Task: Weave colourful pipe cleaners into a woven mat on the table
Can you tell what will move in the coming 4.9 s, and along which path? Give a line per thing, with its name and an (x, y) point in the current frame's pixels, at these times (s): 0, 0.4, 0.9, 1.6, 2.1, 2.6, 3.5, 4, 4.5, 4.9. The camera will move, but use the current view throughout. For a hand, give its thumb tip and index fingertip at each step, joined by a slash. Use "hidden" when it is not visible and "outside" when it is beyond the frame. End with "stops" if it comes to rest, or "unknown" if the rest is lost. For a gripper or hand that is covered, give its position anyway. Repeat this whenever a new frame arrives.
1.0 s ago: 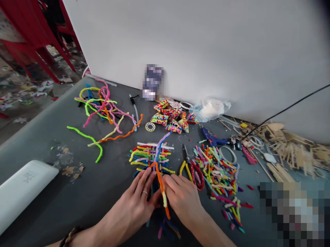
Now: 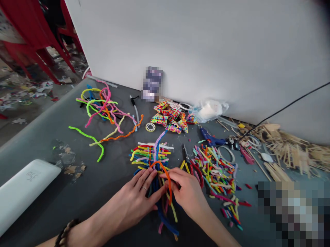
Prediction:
orange pipe cleaner: (169, 178) (169, 178) (169, 178) (176, 178) (164, 197) (159, 183) (169, 159) (177, 176) (161, 199) (160, 200)
lilac pipe cleaner: (157, 142) (157, 142) (157, 142) (157, 142) (157, 142) (157, 142) (157, 142) (172, 178) (153, 206) (154, 213)
blue pipe cleaner: (158, 151) (158, 151) (162, 145) (164, 175) (144, 192) (170, 213) (161, 218) stops
left hand: (158, 207)/(167, 184) (156, 204)/(166, 185) (157, 204)/(166, 184) (158, 203)/(166, 183) (153, 203)/(166, 185) (157, 209)/(164, 189) (154, 196)/(157, 175) (155, 197)/(156, 176) (154, 196)/(154, 175) (152, 196)/(154, 176)
right hand: (172, 179)/(162, 182) (169, 168)/(163, 170) (158, 163)/(158, 162) (162, 177)/(161, 183) (167, 179)/(156, 177) (167, 185)/(158, 182) (161, 182)/(158, 168) (162, 180)/(155, 167) (161, 180)/(154, 177) (162, 182)/(158, 188)

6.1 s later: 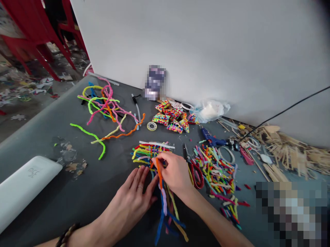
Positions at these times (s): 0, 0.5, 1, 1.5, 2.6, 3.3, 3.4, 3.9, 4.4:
orange pipe cleaner: (160, 178) (159, 179) (175, 179) (163, 206) (163, 211) (162, 213) stops
lilac pipe cleaner: (164, 199) (157, 209) (155, 216) stops
left hand: (155, 198)/(157, 176) (155, 197)/(156, 176) (151, 194)/(155, 176) (148, 186)/(152, 173) (142, 180)/(151, 176) (142, 179)/(150, 174) (141, 178)/(150, 173) (141, 187)/(153, 176) (145, 190)/(162, 179)
right hand: (156, 159)/(155, 162) (155, 155)/(157, 161) (157, 168)/(153, 168) (159, 176)/(153, 172) (158, 187)/(152, 181) (156, 193)/(150, 186) (155, 195)/(150, 187) (166, 189)/(163, 175) (166, 194)/(161, 182)

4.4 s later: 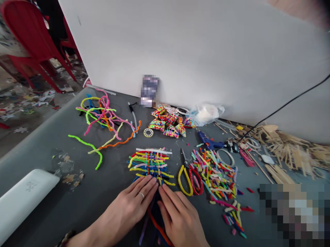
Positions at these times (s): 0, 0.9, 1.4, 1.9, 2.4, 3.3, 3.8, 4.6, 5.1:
pink pipe cleaner: hidden hidden hidden hidden (168, 198) (171, 201) (173, 202) (162, 161) (161, 162)
left hand: (142, 199)/(159, 187) (145, 203)/(166, 191) (146, 207)/(168, 189) (138, 209)/(167, 190) (144, 206)/(166, 190) (146, 201)/(165, 189) (147, 202)/(166, 187) (154, 203)/(165, 185) (151, 202)/(165, 185)
right hand: (163, 202)/(158, 189) (171, 208)/(161, 199) (173, 204)/(164, 201) (177, 204)/(165, 202) (175, 195)/(166, 191) (167, 214)/(162, 205) (172, 189)/(167, 186) (164, 164)/(164, 164) (163, 176)/(163, 176)

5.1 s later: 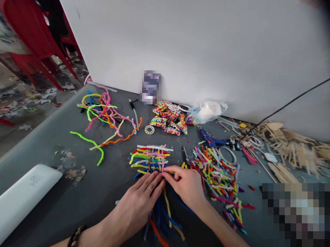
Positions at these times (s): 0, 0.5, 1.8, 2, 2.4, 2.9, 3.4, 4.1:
pale yellow pipe cleaner: (168, 205) (168, 205) (163, 185) (163, 206) (174, 189) (175, 192) (174, 217) (174, 217)
tan pipe cleaner: (178, 229) (178, 229) (171, 233) (163, 203) (170, 181) (167, 177) (175, 166) (165, 150)
left hand: (152, 198)/(166, 182) (152, 198)/(166, 181) (144, 193)/(160, 183) (145, 193)/(160, 182) (144, 193)/(163, 181) (147, 195)/(162, 182) (150, 196)/(162, 183) (145, 195)/(162, 182)
right hand: (164, 173)/(164, 172) (164, 170)/(164, 172) (164, 207)/(159, 199) (165, 186)/(159, 184) (164, 173)/(161, 172) (162, 167)/(161, 168) (161, 170)/(156, 171) (160, 171)/(160, 170)

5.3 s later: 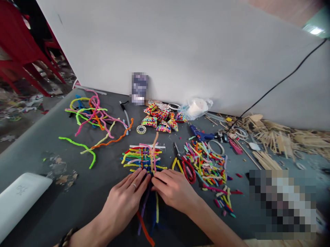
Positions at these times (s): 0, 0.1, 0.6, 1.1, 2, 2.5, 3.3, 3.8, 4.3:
lilac pipe cleaner: (144, 206) (144, 206) (144, 206) (144, 206) (144, 206) (144, 206) (156, 215) (155, 211) (158, 198)
blue pipe cleaner: hidden hidden hidden (162, 170) (149, 150) stops
left hand: (136, 187)/(151, 176) (136, 187)/(150, 176) (135, 187)/(150, 176) (135, 188)/(152, 175) (136, 191)/(152, 178) (136, 182)/(145, 174) (134, 184)/(145, 175) stops
right hand: (155, 183)/(154, 184) (154, 183)/(154, 186) (153, 198)/(150, 196) (153, 171)/(152, 170) (150, 170)/(149, 167) (152, 172)/(144, 174) (147, 192)/(148, 188) (149, 183)/(146, 181) (149, 168)/(148, 168)

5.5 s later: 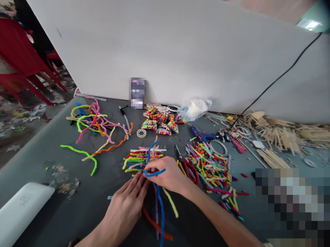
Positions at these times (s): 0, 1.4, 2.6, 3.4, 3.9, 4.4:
blue pipe cleaner: (154, 174) (145, 157) stops
light blue pipe cleaner: (110, 198) (110, 198) (131, 160) (137, 158) stops
left hand: (134, 195)/(148, 181) (136, 188)/(145, 178) (128, 174)/(133, 169) (128, 179)/(141, 168) (127, 186)/(143, 169) (136, 195)/(153, 181)
right hand: (146, 174)/(145, 173) (149, 181)/(146, 185) (147, 185)/(145, 184) (146, 187)/(146, 189) (152, 190)/(144, 184) (164, 200)/(164, 180)

